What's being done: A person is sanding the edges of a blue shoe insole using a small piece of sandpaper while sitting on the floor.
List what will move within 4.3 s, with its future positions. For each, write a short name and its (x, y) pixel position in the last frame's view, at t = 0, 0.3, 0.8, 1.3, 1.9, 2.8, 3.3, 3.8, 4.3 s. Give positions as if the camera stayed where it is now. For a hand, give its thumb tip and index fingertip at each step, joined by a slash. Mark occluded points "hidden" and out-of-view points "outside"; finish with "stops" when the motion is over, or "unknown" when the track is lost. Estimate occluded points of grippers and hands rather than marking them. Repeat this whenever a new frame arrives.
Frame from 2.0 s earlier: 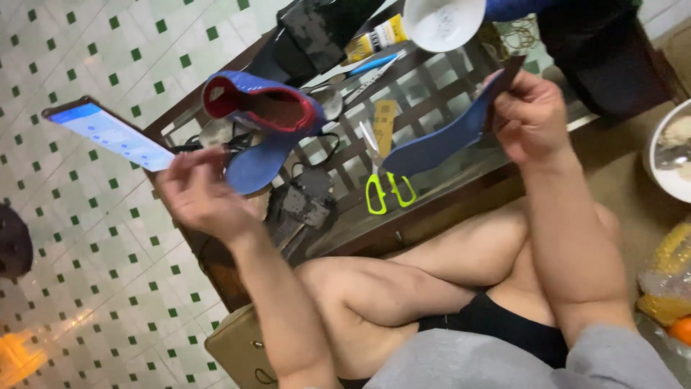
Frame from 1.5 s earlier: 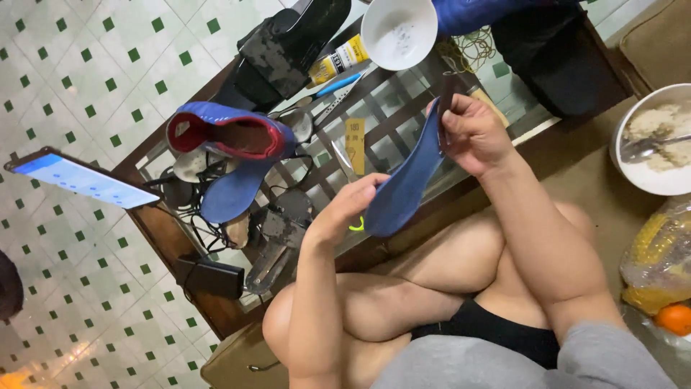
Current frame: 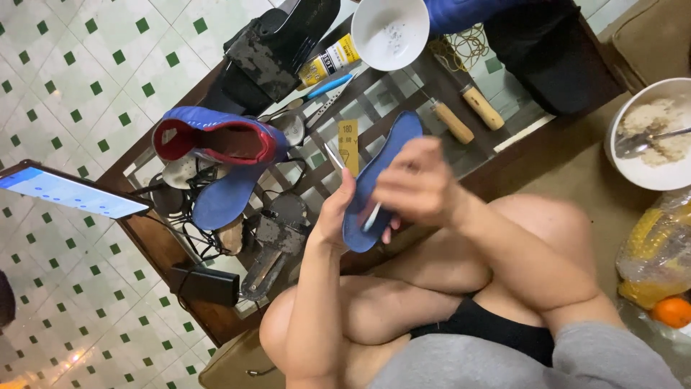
blue shoe insole: (375, 178) (377, 186) (377, 186) (379, 185) (375, 179) (377, 187) (384, 188) (375, 184) (397, 156)
dark red sandpaper piece: (370, 214) (391, 166) (390, 160) (379, 168) (368, 213) (386, 192) (419, 121) (405, 155) (416, 142)
left hand: (340, 170)/(396, 179) (344, 167)/(403, 171) (339, 165)/(400, 174) (342, 165)/(401, 170) (344, 172)/(397, 173) (342, 171)/(404, 181) (342, 177)/(397, 178) (346, 174)/(376, 143) (340, 181)/(334, 158)
right hand: (387, 226)/(381, 199) (389, 168)/(398, 154) (391, 136)/(396, 148) (398, 144)/(380, 163) (377, 244)/(369, 204) (397, 212)/(380, 182) (435, 110)/(421, 111) (400, 147)/(394, 138) (410, 131)/(415, 130)

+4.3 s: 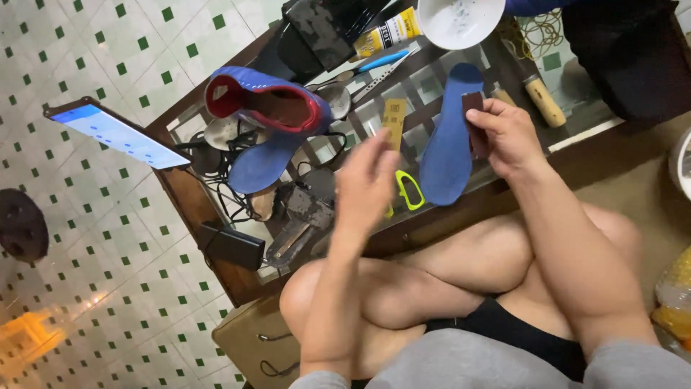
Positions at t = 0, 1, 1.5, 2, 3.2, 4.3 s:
blue shoe insole: (451, 137) (466, 127) stops
dark red sandpaper piece: (475, 125) (465, 108) (490, 133) stops
smartphone: (119, 134) (125, 133) (223, 218) (288, 251) (295, 240) (274, 305)
left hand: (392, 154)/(388, 130) (171, 144)/(95, 154) (287, 238)/(183, 240) (344, 265)/(248, 257) (319, 292)/(260, 254) (349, 300)/(264, 273)
right hand: (469, 113)/(474, 113) (457, 119)/(480, 104) (308, 270)/(290, 171) (267, 264)/(243, 190) (286, 246)/(253, 181) (275, 336)/(220, 227)

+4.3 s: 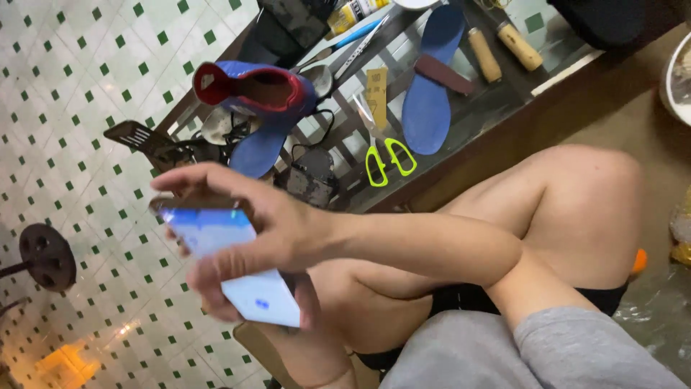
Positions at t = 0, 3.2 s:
dark red sandpaper piece: (445, 76) (441, 57)
right hand: (215, 273)/(160, 179) (450, 73)/(464, 86)

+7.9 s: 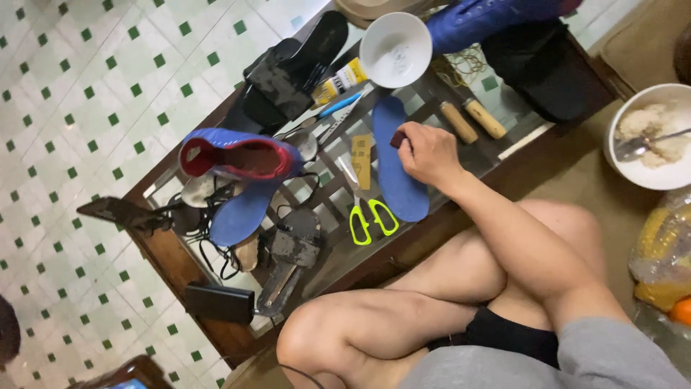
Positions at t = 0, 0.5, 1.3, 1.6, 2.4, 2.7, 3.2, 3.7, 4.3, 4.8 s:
blue shoe insole: (395, 160) (395, 160) (395, 160) (395, 160) (395, 160) (395, 160) (402, 143) (380, 190) (364, 197) (360, 201)
dark red sandpaper piece: (399, 139) (398, 139) (395, 140) (399, 138) (400, 132) (408, 126) (414, 140) (405, 144) (378, 164) (367, 213)
smartphone: hidden hidden (189, 302) (176, 306) (252, 251) (255, 244) stops
right hand: (405, 141)/(400, 135) (401, 132)/(400, 145) (407, 138)/(403, 135) (412, 137)/(409, 134) (412, 133)/(408, 129) (418, 127)/(417, 124) (419, 142)/(421, 138) (412, 143)/(406, 145) (400, 153)/(382, 154) (367, 209)/(369, 200)

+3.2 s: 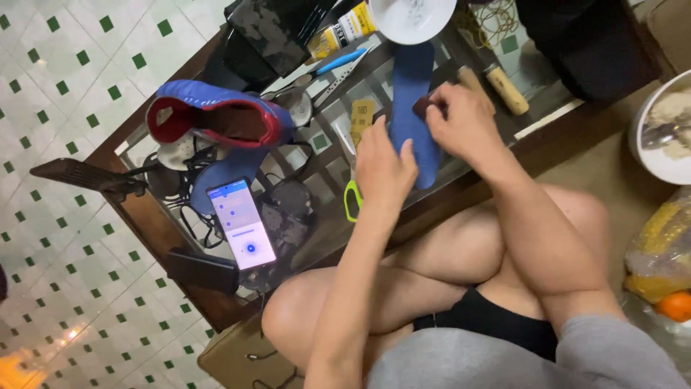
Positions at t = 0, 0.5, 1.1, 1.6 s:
blue shoe insole: (411, 115) (384, 173) (364, 181) (359, 183)
dark red sandpaper piece: (424, 108) (415, 117) (383, 141) (367, 198)
left hand: (411, 144)/(383, 115) (377, 191)/(395, 164) (357, 152)/(392, 147) (365, 170)/(400, 150)
right hand: (430, 110)/(433, 105) (423, 115)/(417, 117) (409, 129)/(388, 130) (367, 193)/(370, 184)

